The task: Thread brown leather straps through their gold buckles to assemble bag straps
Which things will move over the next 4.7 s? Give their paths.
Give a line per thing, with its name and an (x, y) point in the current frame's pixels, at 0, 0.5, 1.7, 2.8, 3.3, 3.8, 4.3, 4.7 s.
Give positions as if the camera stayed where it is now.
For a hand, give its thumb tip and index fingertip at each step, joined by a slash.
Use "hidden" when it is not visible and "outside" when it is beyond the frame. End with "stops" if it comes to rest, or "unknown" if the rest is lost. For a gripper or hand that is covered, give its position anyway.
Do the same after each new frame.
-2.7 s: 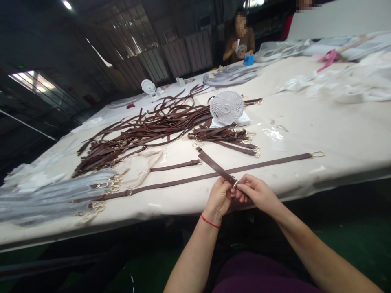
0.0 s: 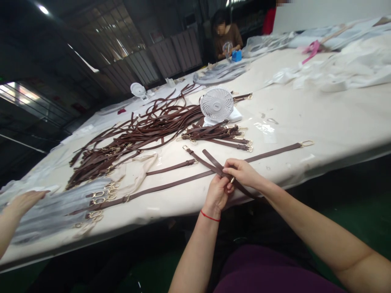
brown leather strap with gold buckle: (232, 180) (232, 179) (230, 181) (232, 182) (232, 181) (230, 180) (232, 187) (225, 186)
left hand: (233, 177)/(230, 174) (231, 177)/(228, 173) (221, 173)/(222, 174) (223, 174)/(225, 174) (222, 174)/(224, 173) (225, 174)/(230, 178) (226, 177)/(232, 185) (232, 188)/(233, 188)
right hand: (224, 169)/(228, 173) (225, 169)/(229, 173) (236, 178)/(244, 188) (244, 186)/(251, 193) (243, 185)/(239, 190) (231, 174)/(232, 181) (218, 176)/(219, 177) (211, 151)/(215, 152)

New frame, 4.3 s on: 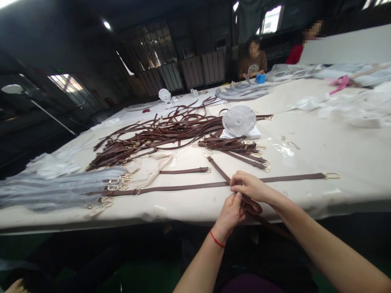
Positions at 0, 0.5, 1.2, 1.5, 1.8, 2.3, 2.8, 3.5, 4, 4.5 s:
brown leather strap with gold buckle: (246, 202) (237, 199) (242, 199) (249, 204) (235, 197) (234, 194) (235, 196) (229, 182) (229, 179) (230, 175)
left hand: (242, 191)/(245, 200) (246, 203)/(246, 203) (243, 196)/(249, 204) (215, 178)/(221, 179) (203, 170)/(212, 168) (222, 178)/(226, 175) (221, 181)/(224, 179) (146, 163)/(146, 162) unknown
right hand: (232, 187)/(233, 189) (228, 161)/(231, 164) (225, 182)/(227, 181) (230, 179)/(233, 189) (234, 197)/(236, 206) (233, 194)/(237, 202) (237, 205)/(242, 209) unknown

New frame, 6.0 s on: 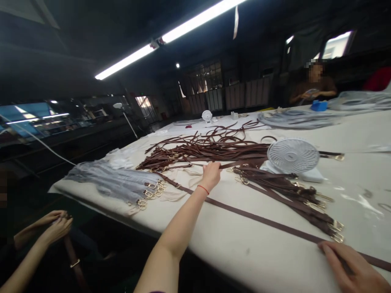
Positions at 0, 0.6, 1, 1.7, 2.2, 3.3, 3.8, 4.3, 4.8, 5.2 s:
long brown leather strap: (223, 166) (235, 262) (213, 251) (235, 189) (231, 227) (268, 275) outside outside outside outside
short brown strap with buckle and clasp: hidden hidden hidden hidden hidden hidden hidden (293, 203) (279, 202) (230, 189)
left hand: (221, 170)/(221, 170) (231, 265)/(227, 266) (194, 246)/(197, 250) (189, 173)/(189, 173) (280, 239)/(287, 253) (217, 185)/(222, 190) (275, 224)/(281, 234) (281, 202)/(283, 197) (267, 202)/(270, 201) (232, 168)/(235, 176)
right hand: (324, 252)/(321, 245) (270, 240)/(264, 218) (270, 241)/(261, 236) (336, 255)/(329, 254) (342, 283)/(338, 280) outside outside outside/(339, 291) outside outside

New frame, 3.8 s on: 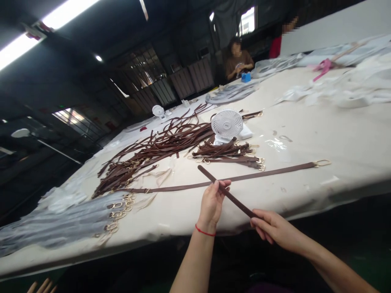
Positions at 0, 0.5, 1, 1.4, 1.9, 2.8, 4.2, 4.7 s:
long brown leather strap: (247, 212) (268, 195) (268, 198) (264, 202) (253, 207) (234, 209) (253, 196) (270, 197)
short brown strap with buckle and clasp: hidden (234, 161) (227, 164) (187, 172) (197, 183) (213, 196) (211, 187) (222, 182)
left hand: (219, 181)/(225, 185) (227, 164)/(228, 159) (220, 169)/(221, 167) (184, 154)/(188, 159) (197, 177)/(195, 177) (190, 182)/(192, 180) (228, 189)/(235, 188) (206, 183)/(210, 183)
right hand: (249, 218)/(253, 230) (267, 198)/(262, 200) (269, 200)/(263, 205) (265, 207)/(260, 210) (249, 209)/(248, 212) (234, 211)/(231, 220) (245, 189)/(241, 190) (261, 183)/(258, 188)

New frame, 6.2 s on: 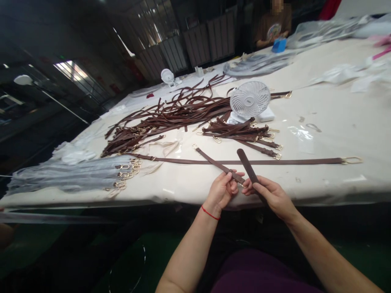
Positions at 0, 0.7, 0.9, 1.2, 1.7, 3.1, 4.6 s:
long brown leather strap: (257, 184) (262, 184) (261, 185) (257, 183) (259, 184) (250, 193) (244, 186)
left hand: (233, 173)/(237, 172) (238, 177)/(244, 174) (236, 175)/(243, 174) (235, 176)/(242, 175) (234, 174)/(239, 185) (236, 179)/(236, 185) (237, 176)/(241, 180)
right hand: (253, 184)/(246, 185) (260, 182)/(252, 182) (258, 183)/(250, 183) (255, 185)/(248, 185) (257, 185)/(250, 187) (247, 193)/(248, 200) (243, 185)/(245, 192)

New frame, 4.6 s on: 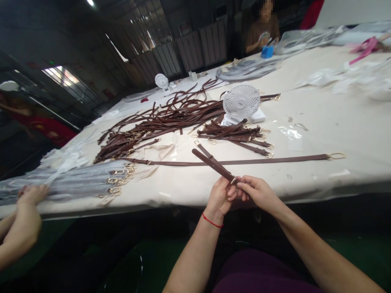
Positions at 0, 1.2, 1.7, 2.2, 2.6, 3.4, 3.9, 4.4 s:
long brown leather strap: (239, 185) (243, 189) (243, 190) (243, 189) (243, 186) (245, 187) (248, 191) (246, 191)
left hand: (232, 175)/(236, 179) (235, 177)/(232, 176) (237, 176)/(234, 173) (237, 174)/(234, 173) (235, 176)/(232, 173) (233, 175)/(235, 173) (229, 173)/(232, 171) (228, 175)/(231, 171)
right hand: (238, 184)/(241, 191) (237, 174)/(234, 171) (229, 172)/(232, 177) (228, 171)/(232, 176) (228, 169)/(227, 168) (235, 160)/(234, 159) (240, 180)/(245, 190) (238, 181)/(243, 192)

